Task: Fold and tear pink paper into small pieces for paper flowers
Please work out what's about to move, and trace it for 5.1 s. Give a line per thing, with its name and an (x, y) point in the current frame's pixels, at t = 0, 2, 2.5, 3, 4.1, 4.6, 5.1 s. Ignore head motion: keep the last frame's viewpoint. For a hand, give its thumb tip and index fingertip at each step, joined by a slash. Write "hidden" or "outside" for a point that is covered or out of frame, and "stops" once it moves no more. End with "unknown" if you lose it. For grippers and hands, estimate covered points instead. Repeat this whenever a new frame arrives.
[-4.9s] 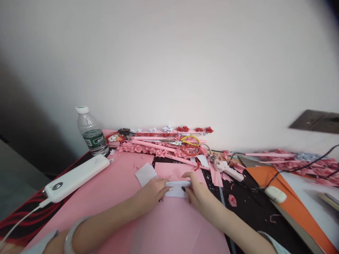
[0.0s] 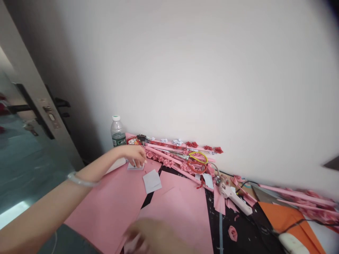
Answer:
stack of small white paper squares: (136, 166) (135, 164) (135, 164) (143, 160) (177, 182) (179, 187) (180, 190)
small white paper square: (152, 181) (170, 189) (171, 191) (173, 188) (177, 194) (179, 195) (178, 197)
left hand: (147, 163)/(145, 163) (135, 164)/(137, 157) (134, 164)/(136, 158) (145, 160)/(148, 154) (181, 180)/(185, 178) (177, 188)/(176, 192) (176, 187)/(171, 193)
right hand: (147, 238)/(137, 222) (179, 187)/(179, 194) (180, 190)/(179, 196) (182, 185)/(179, 190) (187, 186)/(187, 181) (187, 192)/(185, 197) (186, 190)/(184, 190)

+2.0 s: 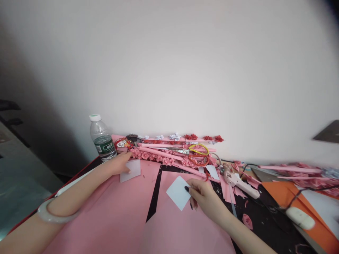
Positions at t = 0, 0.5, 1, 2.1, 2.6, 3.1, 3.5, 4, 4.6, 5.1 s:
stack of small white paper squares: (131, 170) (130, 171) (141, 164) (186, 183) (188, 188) (190, 191) (193, 186) (217, 169) (264, 223) (268, 225)
small white paper square: (179, 193) (181, 195) (183, 191) (188, 196) (189, 197) (188, 198) hidden hidden hidden hidden
left hand: (130, 170)/(132, 161) (130, 171)/(131, 163) (142, 164)/(144, 155) (191, 180)/(192, 176) (186, 189)/(185, 194) (185, 188)/(179, 195) (191, 187)/(193, 185) (182, 175)/(183, 176) (169, 173)/(170, 172) (130, 224)/(149, 187)
right hand: (188, 188)/(190, 196) (191, 191)/(191, 199) (193, 185)/(189, 192) (197, 184)/(195, 178) (198, 192)/(196, 197) (196, 189)/(194, 189) (198, 182)/(199, 185) (223, 165)/(225, 170) (267, 212)/(270, 213) (248, 192)/(251, 194)

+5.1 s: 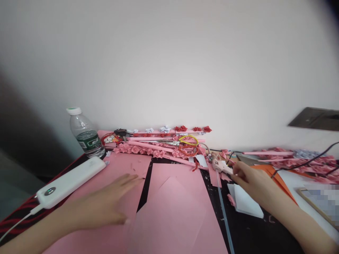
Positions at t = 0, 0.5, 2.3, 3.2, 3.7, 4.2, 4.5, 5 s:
stack of large pink paper sheets: (106, 190) (106, 190) (74, 220) (85, 218) (89, 219) (88, 209) (91, 197) (87, 220)
square pink paper sheet: (168, 217) (167, 217) (140, 219) hidden hidden hidden hidden hidden
left hand: (120, 215)/(138, 179) outside/(135, 196) (75, 181)/(82, 176) (106, 249)/(121, 215) outside/(124, 234) (78, 213)/(96, 197) (61, 194)/(81, 183) (94, 231)/(112, 209)
right hand: (231, 176)/(234, 177) (183, 210)/(180, 177) (163, 179)/(167, 183) (144, 188)/(141, 182) (150, 181)/(149, 173) (154, 184)/(151, 187) (138, 195)/(132, 203) (129, 206)/(124, 202)

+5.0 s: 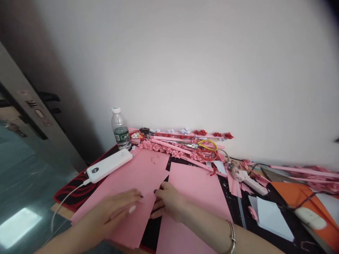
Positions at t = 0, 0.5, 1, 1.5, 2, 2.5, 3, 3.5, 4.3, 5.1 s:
stack of large pink paper sheets: (123, 198) (126, 203) (137, 208) (178, 200) (193, 197) (187, 190) (179, 187) (180, 188) (187, 186) (179, 190)
square pink paper sheet with a small mark: (140, 174) (139, 177) (146, 180) (185, 169) (195, 163) (188, 158) hidden hidden hidden hidden
left hand: (130, 207)/(142, 194) (112, 169)/(113, 154) (114, 170)/(114, 156) (131, 174)/(130, 154) (149, 180)/(156, 171) (172, 165)/(166, 152) (177, 163)/(184, 162) (180, 164)/(176, 174) (171, 161)/(165, 170) (178, 167)/(176, 174)
right hand: (153, 195)/(150, 190) (158, 193)/(154, 188) (159, 191)/(157, 183) (200, 184)/(195, 178) (215, 174)/(209, 172) (209, 169)/(204, 161) (193, 182)/(187, 164) (190, 177)/(193, 158) (215, 170)/(207, 171) (189, 177)/(180, 173)

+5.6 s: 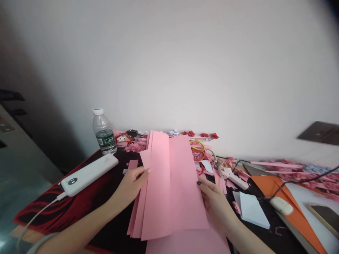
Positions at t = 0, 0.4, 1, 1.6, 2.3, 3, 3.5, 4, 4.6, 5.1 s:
stack of large pink paper sheets: (168, 189) (164, 193) (170, 195) (165, 204) (156, 205) (138, 189) (152, 189) (166, 190) (175, 189) (139, 164)
square pink paper sheet with a small mark: hidden hidden hidden (174, 173) (173, 171) (210, 156) (186, 201) (223, 236) stops
left hand: (150, 170)/(143, 180) (152, 172)/(144, 182) (154, 171)/(153, 182) (152, 180)/(158, 169) (150, 179)/(153, 168) (127, 172)/(132, 160) unknown
right hand: (197, 183)/(191, 173) (188, 187)/(181, 175) (198, 185)/(189, 180) (200, 182)/(192, 176) (190, 178)/(191, 174) (229, 157)/(227, 162) (202, 193)/(207, 203) (208, 175)/(199, 171) (219, 171)/(211, 168) (243, 165)/(235, 163)

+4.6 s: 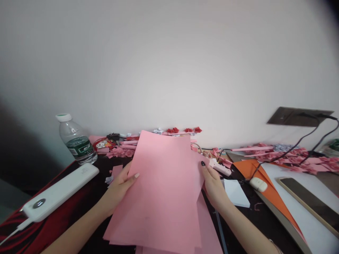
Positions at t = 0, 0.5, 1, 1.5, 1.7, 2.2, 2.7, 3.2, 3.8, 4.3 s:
stack of large pink paper sheets: (160, 189) (118, 171) (107, 177) (124, 174) (143, 182) (162, 146) (159, 162) (161, 164) (165, 169) (169, 173)
square pink paper sheet: (198, 171) (200, 172) (196, 189) (186, 203) (176, 226) stops
left hand: (140, 171)/(141, 157) (100, 161)/(98, 147) (85, 164)/(86, 152) (103, 162)/(104, 149) (121, 163)/(123, 151) (138, 157)/(131, 140) (148, 163)/(146, 147) (160, 161)/(160, 170) (159, 156)/(159, 167) (158, 155)/(158, 165)
right hand: (202, 164)/(195, 162) (222, 155)/(216, 154) (206, 160)/(204, 167) (192, 167)/(191, 165) (192, 162)/(182, 155) (189, 159)/(189, 144) (180, 170)/(181, 148) (170, 174)/(173, 151) (181, 167)/(178, 153) (188, 159)/(174, 156)

